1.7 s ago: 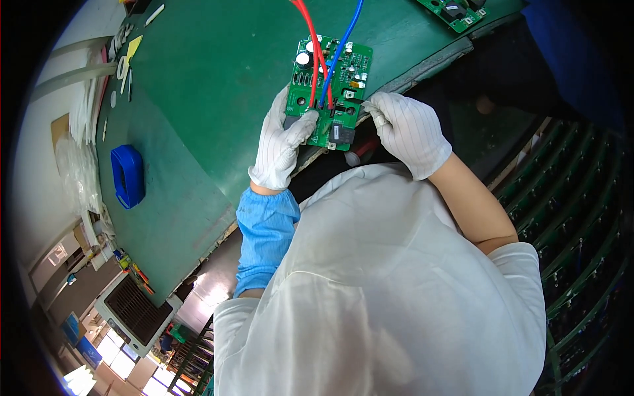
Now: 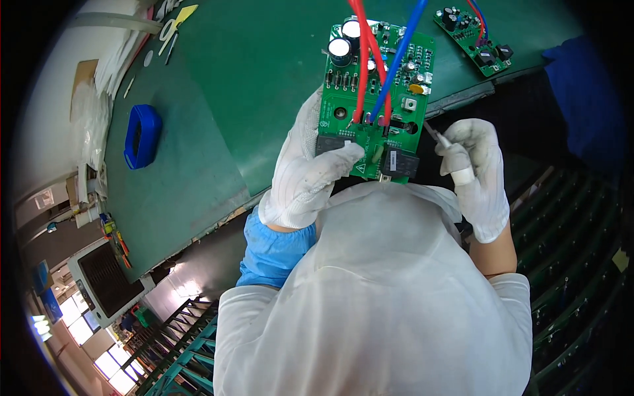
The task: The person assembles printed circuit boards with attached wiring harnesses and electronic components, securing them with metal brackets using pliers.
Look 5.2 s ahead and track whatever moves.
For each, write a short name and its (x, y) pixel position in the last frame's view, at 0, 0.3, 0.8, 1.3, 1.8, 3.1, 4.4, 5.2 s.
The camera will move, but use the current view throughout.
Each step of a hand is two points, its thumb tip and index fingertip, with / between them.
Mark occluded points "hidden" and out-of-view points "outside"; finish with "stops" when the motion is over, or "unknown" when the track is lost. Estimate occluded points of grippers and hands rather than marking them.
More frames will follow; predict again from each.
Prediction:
green circuit board with red and blue wires: (374, 101) (381, 101) (378, 101) (377, 98) (372, 93) (370, 96) (386, 99) (394, 103)
metal blade with tape-wrapped handle: (439, 139) (407, 148) (420, 142) (411, 149) (433, 150) (431, 144) (420, 131) (410, 137)
left hand: (353, 149)/(333, 92) (360, 168)/(334, 94) (361, 161)/(334, 92) (356, 154)/(326, 87) (338, 161)/(315, 89) (357, 162)/(336, 99) (377, 166)/(360, 87) (383, 174)/(374, 96)
right hand: (452, 143)/(456, 129) (422, 153)/(434, 144) (433, 152)/(445, 147) (434, 158)/(439, 154) (445, 157)/(450, 147) (440, 151)/(442, 139) (459, 152)/(454, 126) (443, 142)/(439, 123)

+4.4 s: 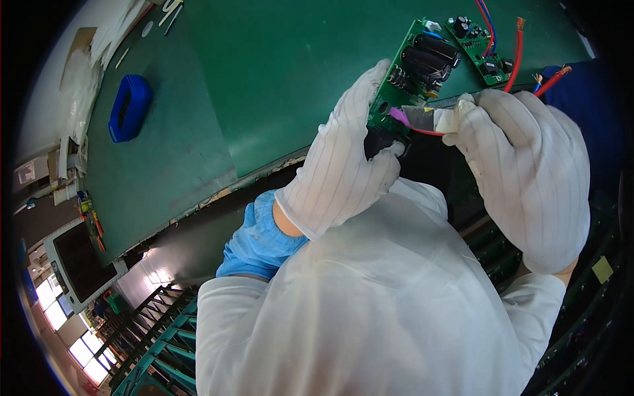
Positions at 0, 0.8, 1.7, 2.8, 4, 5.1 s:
green circuit board with red and blue wires: (404, 87) (412, 92) (414, 89) (392, 87) (405, 137) (387, 128)
metal blade with tape-wrapped handle: (439, 120) (425, 125) (422, 122) (501, 169) (453, 172) hidden
left hand: (385, 152)/(380, 72) (391, 161)/(393, 83) (391, 154)/(393, 76) (333, 135)/(334, 70) (325, 126)/(371, 92) (254, 99)/(351, 58)
right hand: (472, 145)/(474, 119) (455, 135)/(455, 116) (458, 134)/(459, 116) (516, 145)/(491, 138) (482, 79)/(440, 62) (493, 138)/(463, 95)

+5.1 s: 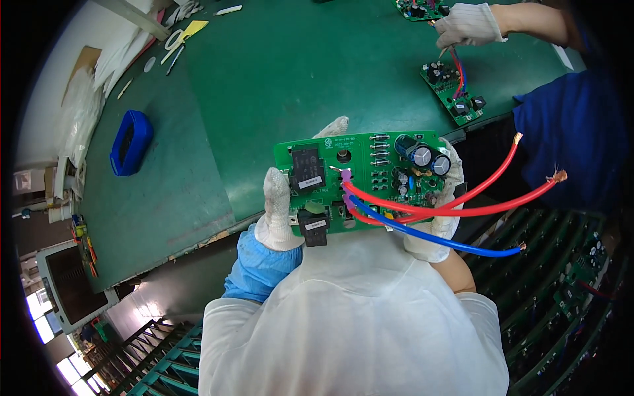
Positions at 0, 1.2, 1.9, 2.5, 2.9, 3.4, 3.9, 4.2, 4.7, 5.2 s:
left hand: (264, 169)/(333, 123) (279, 175)/(336, 130) (278, 169)/(338, 128) (275, 157)/(336, 125) (268, 142)/(337, 123) (261, 141)/(335, 132) (270, 141)/(316, 128) (260, 145)/(310, 128) (258, 147)/(299, 130) (260, 153)/(312, 133)

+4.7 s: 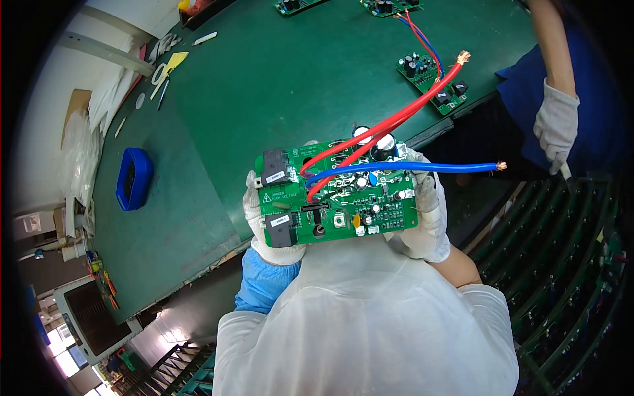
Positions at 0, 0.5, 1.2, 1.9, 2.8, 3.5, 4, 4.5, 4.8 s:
green circuit board with red and blue wires: (337, 192) (340, 196) (338, 201) (348, 200) (343, 191) (335, 189) (332, 188) (335, 190) (338, 189)
left hand: (241, 175)/(275, 153) (242, 180)/(290, 152) (246, 183)/(292, 158) (251, 179)/(286, 160) (254, 173)/(293, 152) (281, 163)/(327, 148) (272, 165)/(310, 150) (260, 166)/(296, 147) (275, 173)/(303, 152)
right hand: (431, 179)/(394, 149) (433, 177)/(395, 147) (432, 195)/(401, 160) (430, 180)/(400, 161) (427, 169)/(398, 158) (421, 177)/(387, 165) (413, 166)/(384, 162) (410, 167)/(388, 159) (413, 167)/(393, 158)

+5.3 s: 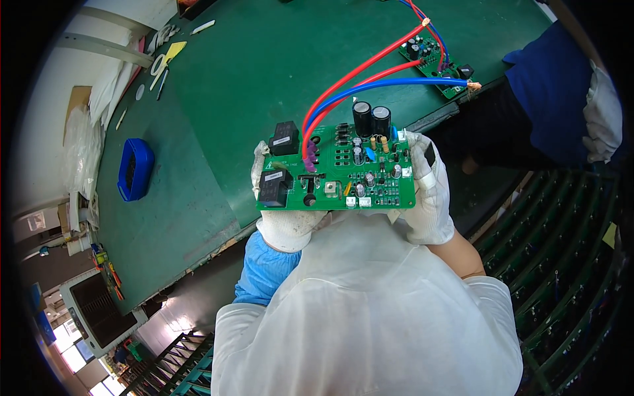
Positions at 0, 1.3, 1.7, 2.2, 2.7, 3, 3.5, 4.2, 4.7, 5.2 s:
green circuit board with red and blue wires: (339, 170) (337, 174) (340, 172) (363, 159) (369, 157) (367, 157) (370, 168) (343, 180) (352, 189) (349, 187)
metal blade with tape-wrapped handle: (394, 215) hidden (388, 215) (403, 202) (410, 192) (415, 186) (422, 177) (450, 154) (458, 151) (452, 152)
left hand: (312, 164)/(317, 135) (248, 155)/(286, 135) (255, 160)/(305, 132) (289, 153)/(284, 116) (353, 174)/(348, 165) (360, 194)/(335, 126) (338, 239)/(357, 180) (238, 163)/(325, 158) (250, 170)/(320, 157) (241, 170)/(312, 150)
right hand: (416, 144)/(395, 136) (407, 147)/(389, 135) (417, 142)/(387, 124) (423, 144)/(412, 119) (391, 158)/(396, 134) (400, 149)/(400, 130) (414, 138)/(404, 122) (424, 142)/(407, 134) (437, 139)/(419, 135) (435, 141)/(415, 135)

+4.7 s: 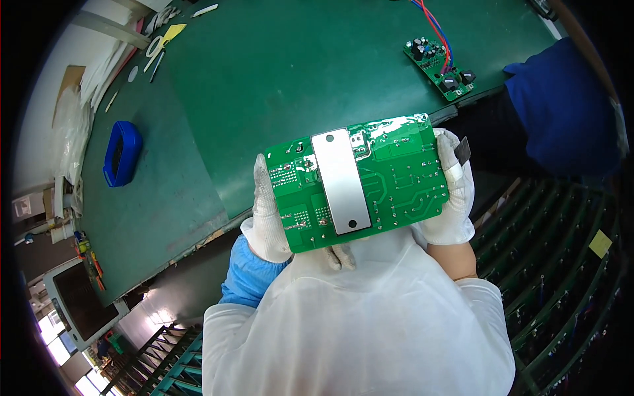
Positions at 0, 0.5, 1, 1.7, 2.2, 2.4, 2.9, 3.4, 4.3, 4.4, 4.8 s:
green circuit board with red and blue wires: (355, 182) (351, 180) (350, 177) (344, 170) (341, 167) (343, 167) (343, 165) stops
metal blade with tape-wrapped handle: (462, 152) (456, 153) (456, 150) (448, 144) (446, 142) (445, 142) (443, 141) (438, 140) (431, 136) stops
left hand: (250, 156)/(321, 148) (237, 156)/(314, 140) (250, 147)/(315, 137) (236, 143)/(313, 131) (234, 144)/(308, 132) (235, 146)/(308, 131) (236, 148)/(310, 130) (236, 146)/(317, 135) stops
right hand: (443, 139)/(424, 134) (440, 140)/(420, 133) (437, 142)/(416, 133) (421, 140)/(406, 128) (434, 133)/(406, 130) (434, 132)/(406, 131) (430, 132)/(408, 128) (424, 132)/(404, 125) (418, 128)/(398, 124) stops

